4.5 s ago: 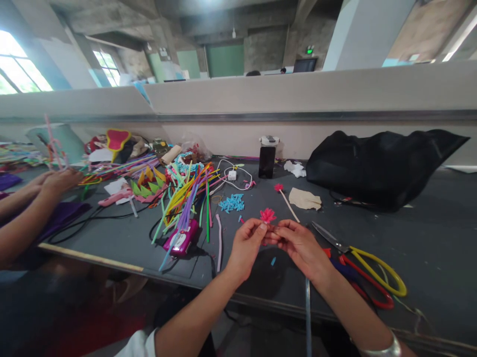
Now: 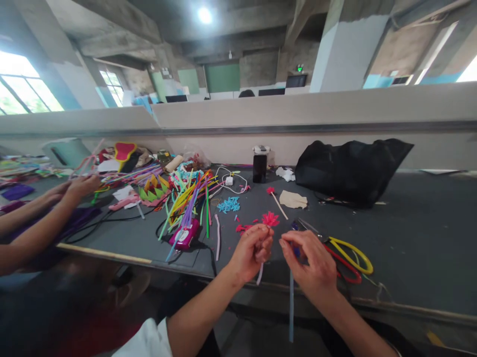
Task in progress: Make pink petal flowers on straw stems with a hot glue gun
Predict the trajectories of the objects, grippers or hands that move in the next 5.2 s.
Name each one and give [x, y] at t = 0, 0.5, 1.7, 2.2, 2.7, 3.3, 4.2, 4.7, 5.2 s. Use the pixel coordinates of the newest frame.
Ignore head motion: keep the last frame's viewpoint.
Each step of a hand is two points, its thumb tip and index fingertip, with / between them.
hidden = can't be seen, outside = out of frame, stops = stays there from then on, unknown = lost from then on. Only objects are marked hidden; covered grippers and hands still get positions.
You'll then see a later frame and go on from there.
pink petal flower on a lilac stem: [269, 222] [299, 311] outside [271, 324] [272, 336] [252, 312] [256, 304] [263, 246] [286, 202]
left hand: [268, 229]/[270, 235] outside outside outside outside outside outside [273, 260]/[278, 266] [268, 220]/[276, 224]
right hand: [285, 243]/[283, 240] outside outside outside unknown

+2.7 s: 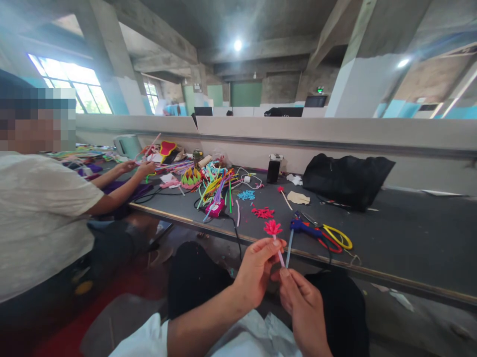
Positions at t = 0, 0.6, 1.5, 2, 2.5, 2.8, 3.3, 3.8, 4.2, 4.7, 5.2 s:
pink petal flower on a lilac stem: [274, 235] [264, 230] [266, 230] [272, 209] [291, 192] [294, 180] [281, 190] [278, 190] [278, 192] [280, 197] [280, 197]
left hand: [281, 243]/[284, 244] [270, 235]/[272, 237] [271, 236]/[274, 241] [278, 209]/[281, 215] [277, 198]/[282, 204] [274, 201]/[278, 206] [277, 203]/[279, 211] [278, 205]/[280, 212] [279, 206]/[281, 213] [280, 208]/[281, 214] [270, 204]/[272, 208]

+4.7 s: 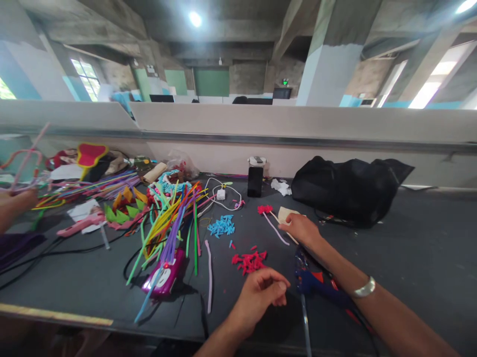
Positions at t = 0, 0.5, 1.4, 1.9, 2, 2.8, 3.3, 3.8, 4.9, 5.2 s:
bare lilac stem: [210, 275] [210, 275] [230, 276] [304, 309] [329, 330] [357, 342] [371, 337] [354, 325] [341, 328] [339, 331]
left hand: [288, 282]/[289, 288] [267, 271]/[271, 274] [230, 261]/[231, 263] [292, 316]/[292, 306] [302, 326]/[302, 304] [297, 334]/[313, 316] [286, 337]/[311, 315] outside/[298, 351] outside outside
right hand: [283, 225]/[288, 224] [281, 235]/[284, 238] [278, 285]/[273, 278] [307, 288]/[289, 291] [324, 276]/[304, 280] [319, 317]/[312, 316] [345, 291]/[342, 308] [321, 297]/[308, 285] [314, 299]/[314, 313] [308, 309]/[301, 306]

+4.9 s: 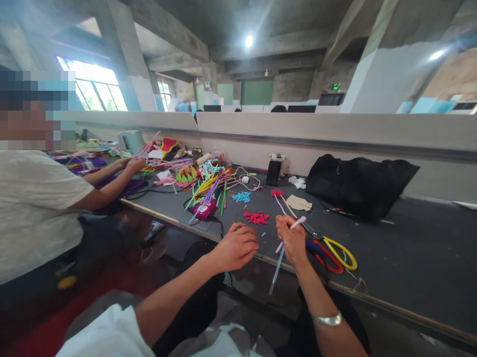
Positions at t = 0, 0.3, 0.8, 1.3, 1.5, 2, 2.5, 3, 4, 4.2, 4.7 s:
bare lilac stem: [289, 231] [287, 231] [281, 237] [269, 240] [261, 243] [250, 254] [253, 255] [251, 262] [244, 210] stops
blue hot glue gun: [310, 245] [310, 245] [310, 245] [310, 245] [310, 245] [310, 245] [310, 245] [310, 245] [296, 232] [296, 232] [302, 204]
left hand: [256, 250]/[261, 252] [257, 249]/[263, 250] [269, 231]/[270, 225] [269, 226]/[273, 231] [262, 228]/[267, 233] [253, 229]/[257, 236] [251, 234]/[258, 235] [253, 244]/[257, 242] [254, 193]/[255, 194] stops
right hand: [279, 218]/[281, 231] [274, 219]/[273, 225] [265, 226]/[271, 237] [259, 247]/[261, 258] [259, 256]/[258, 276] [249, 272]/[244, 295] [254, 276]/[253, 302] [250, 284]/[244, 311] [301, 237]/[301, 228] [302, 235]/[303, 231] [286, 208]/[287, 210]

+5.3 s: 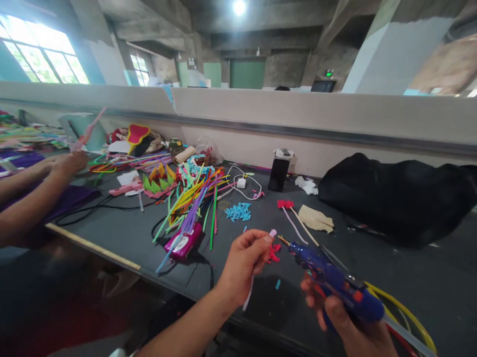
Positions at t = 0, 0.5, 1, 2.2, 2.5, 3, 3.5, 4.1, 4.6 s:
bare lilac stem: [256, 270] [255, 271] [255, 272] [254, 273] [254, 273] [250, 272] [243, 270] [248, 272] [250, 274]
blue hot glue gun: [332, 280] [329, 282] [326, 283] [326, 282] [327, 283] [308, 274] [310, 278] [307, 281] [307, 281]
left hand: [272, 236]/[271, 241] [275, 239]/[271, 244] [277, 240]/[272, 245] [277, 241]/[272, 246] [276, 241]/[272, 246] [268, 239]/[265, 246] [260, 236]/[257, 239] [264, 238]/[263, 240] [268, 238]/[265, 242]
right hand: [324, 293]/[310, 288] [318, 296]/[311, 293] [315, 298]/[312, 296] [315, 296]/[316, 299] [314, 297]/[315, 298] [310, 278]/[307, 271] [317, 289]/[305, 269] [282, 245]/[276, 246] [280, 244]/[276, 246]

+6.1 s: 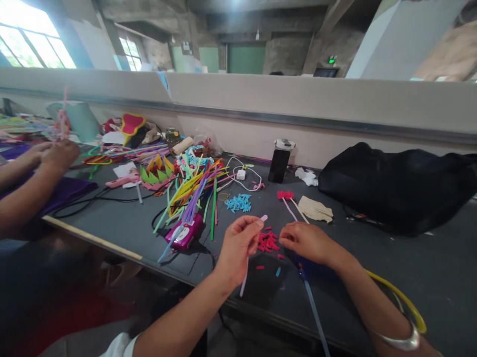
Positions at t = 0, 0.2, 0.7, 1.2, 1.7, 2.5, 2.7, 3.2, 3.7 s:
bare lilac stem: [249, 256] [249, 256] [248, 259] [250, 259] [252, 261] [255, 264] stops
small pink petal: hidden hidden hidden hidden [282, 230] [269, 236] [268, 235] [276, 225] [276, 227]
left hand: [263, 222]/[261, 226] [263, 222]/[261, 227] [264, 224]/[262, 228] [266, 225]/[264, 229] [269, 226]/[266, 232] [268, 226]/[268, 232] [269, 227]/[266, 232] [269, 227]/[267, 233] [272, 230]/[270, 235]
right hand: [282, 236]/[284, 243] [280, 231]/[279, 235] [280, 228]/[280, 232] [280, 231]/[280, 236] [287, 230]/[281, 233] [274, 237]/[270, 242] [271, 237]/[268, 237] [282, 227]/[279, 229] [282, 228]/[280, 230]

